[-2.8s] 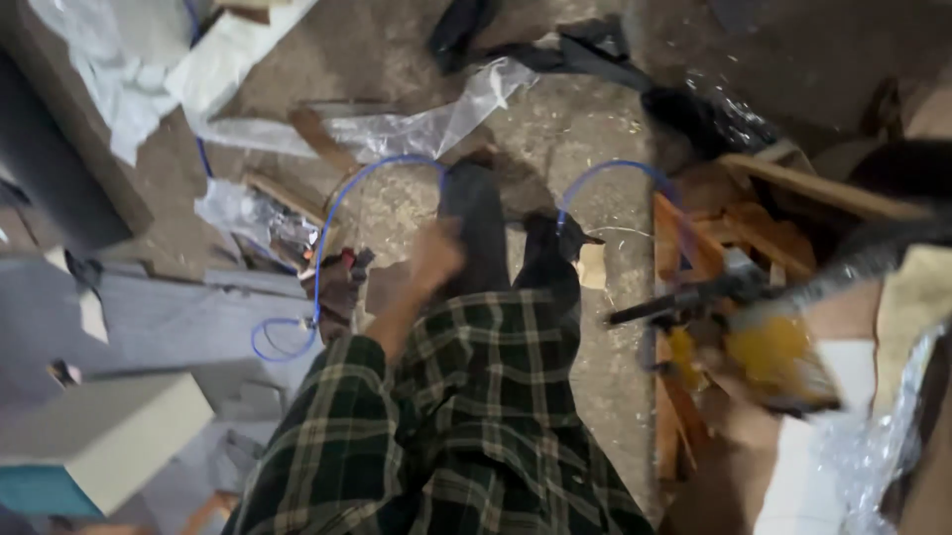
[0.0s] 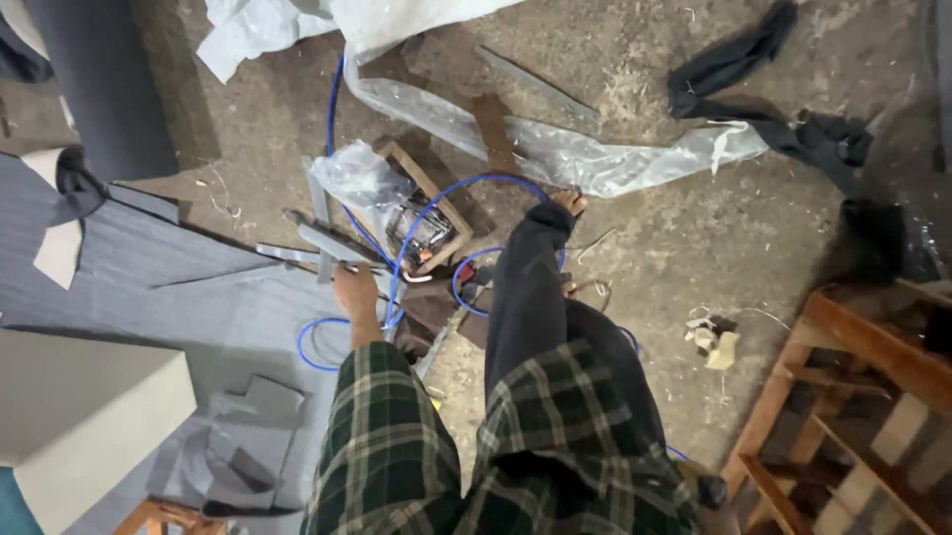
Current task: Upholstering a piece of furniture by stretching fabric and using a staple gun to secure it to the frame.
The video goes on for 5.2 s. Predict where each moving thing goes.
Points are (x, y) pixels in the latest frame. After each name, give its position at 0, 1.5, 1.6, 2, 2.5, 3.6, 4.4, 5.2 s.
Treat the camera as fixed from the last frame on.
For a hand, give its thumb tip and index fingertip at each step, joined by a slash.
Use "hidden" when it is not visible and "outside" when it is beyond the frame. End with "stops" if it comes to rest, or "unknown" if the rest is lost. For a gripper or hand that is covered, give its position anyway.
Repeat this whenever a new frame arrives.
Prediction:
strip of staples: (326, 262) outside outside outside hidden hidden hidden hidden
blue air hose: (483, 178) hidden outside outside outside outside outside outside
left hand: (363, 263)/(351, 270) outside outside outside outside outside outside outside

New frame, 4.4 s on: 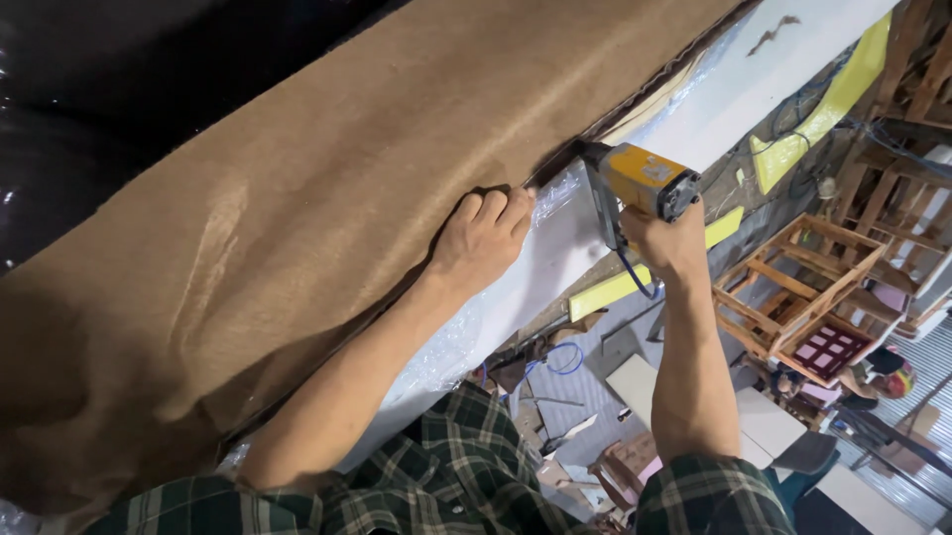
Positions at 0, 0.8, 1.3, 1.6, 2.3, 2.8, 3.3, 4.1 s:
yellow pneumatic staple gun: (643, 180) (621, 192) (602, 207) (591, 214) (558, 244) (536, 262) (515, 278) (491, 307)
brown upholstery fabric: (372, 171) (360, 179) (338, 193) (329, 204) (294, 243) (269, 263) (260, 271) (221, 279)
blue air hose: (637, 282) (615, 297) (596, 309) (582, 316) (543, 346) (524, 365) (500, 384) (481, 412)
left hand: (515, 225)/(526, 190) (509, 230)/(513, 199) (485, 240)/(493, 209) (472, 249)/(478, 217) (437, 279)/(437, 257) (419, 294)/(421, 269) (407, 306)/(408, 288) (386, 318)/(391, 294)
right hand: (632, 212)/(632, 181) (610, 226)/(610, 202) (589, 242)/(590, 224) (578, 250)/(579, 235) (546, 274)/(546, 258) (523, 293)/(527, 279) (504, 312)/(508, 294) (478, 339)/(481, 309)

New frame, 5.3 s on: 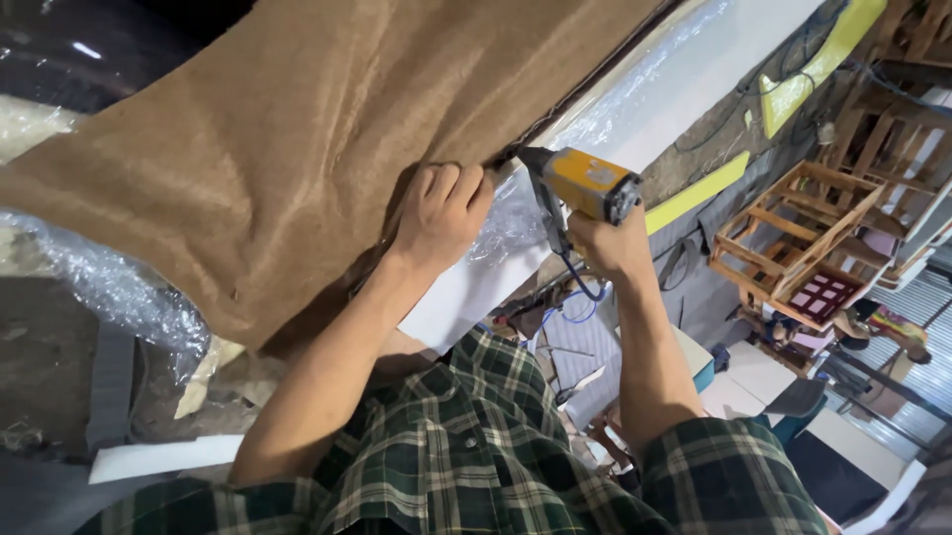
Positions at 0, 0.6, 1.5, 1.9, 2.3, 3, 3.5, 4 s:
yellow pneumatic staple gun: (585, 183) (572, 188) (555, 199) (534, 224) (516, 241) (479, 273) (444, 300) (417, 326)
brown upholstery fabric: (335, 134) (320, 146) (300, 169) (298, 171) (290, 176) (297, 187) (305, 188) (303, 198)
blue air hose: (585, 285) (581, 291) (548, 302) (539, 319) (526, 332) (525, 330) (525, 329) (513, 337)
left hand: (481, 197)/(483, 178) (434, 249)/(439, 226) (442, 242)/(442, 221) (436, 246)/(440, 221) (420, 263)/(426, 242) (380, 299)/(385, 277) (358, 312)/(361, 291) (349, 315)/(348, 303)
right hand: (573, 217)/(575, 194) (562, 220)/(566, 190) (543, 229)/(544, 207) (524, 253)/(522, 230) (504, 271)/(503, 238) (469, 308)/(472, 280) (438, 328)/(438, 303) (407, 355)/(416, 321)

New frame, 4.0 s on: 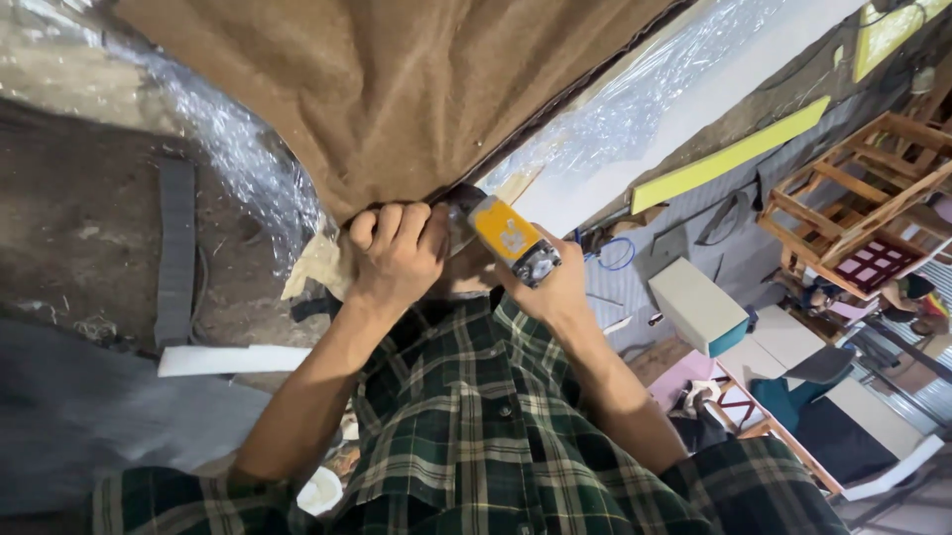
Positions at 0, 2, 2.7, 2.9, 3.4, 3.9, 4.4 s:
yellow pneumatic staple gun: (506, 236) hidden hidden hidden hidden hidden outside
brown upholstery fabric: (402, 82) outside outside outside outside outside outside
blue air hose: (610, 254) hidden hidden hidden hidden (938, 70) hidden
left hand: (441, 218)/(440, 205) outside outside outside outside outside outside

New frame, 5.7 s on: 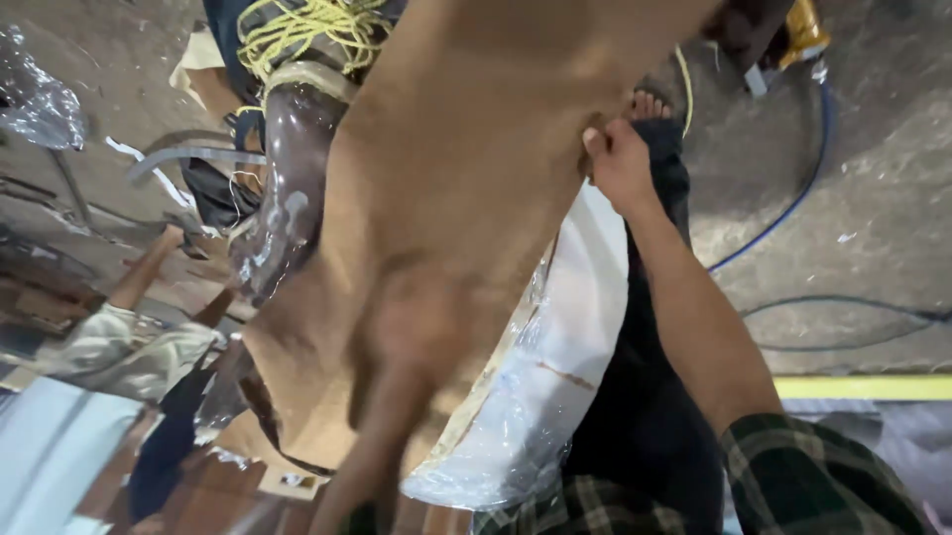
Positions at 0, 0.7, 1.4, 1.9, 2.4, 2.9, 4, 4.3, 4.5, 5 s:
brown upholstery fabric: (461, 201) (520, 184) (422, 279) (407, 282) (426, 253) (426, 243) (399, 318) (392, 319) (395, 308) (422, 278)
left hand: (477, 306)/(462, 280) (590, 247)/(578, 239) (492, 383)/(471, 361) (485, 361)/(465, 346) (479, 348)/(475, 325) (501, 342)/(524, 311) (413, 455)/(406, 446) (462, 399)/(442, 380) (475, 369)/(466, 351) (491, 353)/(485, 330)
right hand: (587, 132)/(594, 145) (617, 93)/(613, 68) (578, 175)/(563, 151) (520, 288)/(501, 290) (519, 282)/(522, 278) (530, 284)/(535, 286) (506, 348)/(505, 333) (498, 343)/(499, 333) (523, 333)/(502, 314) (528, 291)/(523, 286)

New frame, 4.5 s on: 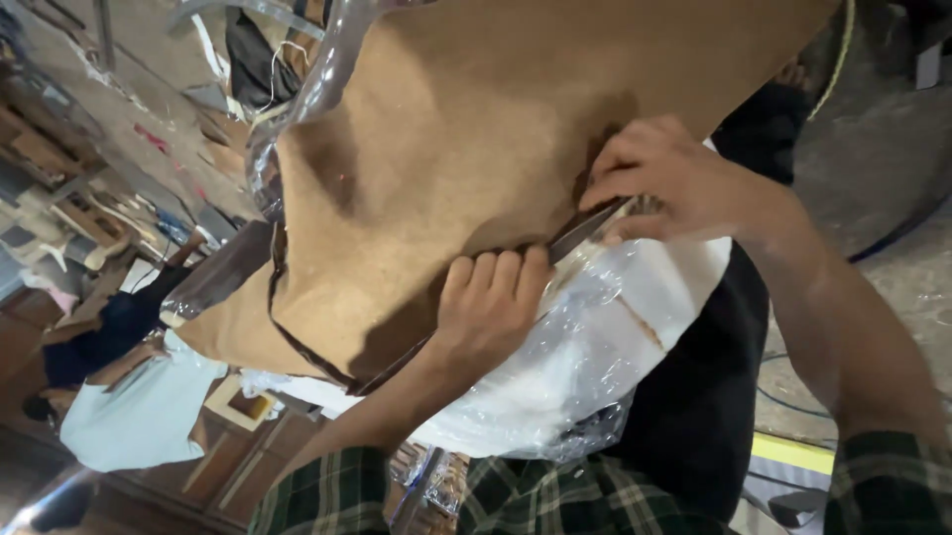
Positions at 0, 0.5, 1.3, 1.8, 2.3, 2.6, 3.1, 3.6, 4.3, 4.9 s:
yellow pneumatic staple gun: hidden hidden outside outside (746, 255) (683, 236) (657, 274) (712, 287) (658, 276) (623, 304)
brown upholstery fabric: (461, 163) (507, 133) (643, 20) outside (482, 82) (473, 86) (465, 101) (411, 145) (412, 195) (405, 192)
blue air hose: (900, 230) (900, 230) (900, 230) (910, 291) hidden hidden hidden hidden hidden hidden
left hand: (540, 268)/(537, 242) (571, 250)/(572, 219) (611, 207)/(641, 156) (590, 189)/(647, 117) (554, 217)/(615, 143) (555, 212)/(615, 137) (533, 226)/(617, 137) (491, 269)/(494, 218) (508, 282)/(507, 262) (478, 302)/(485, 278)
right hand: (611, 243)/(590, 214) (627, 197)/(620, 192) outside outside (721, 310)/(723, 278) (673, 283)/(670, 258) (659, 328)/(690, 293) (685, 350)/(684, 328) (650, 332)/(647, 307) (613, 354)/(616, 317)

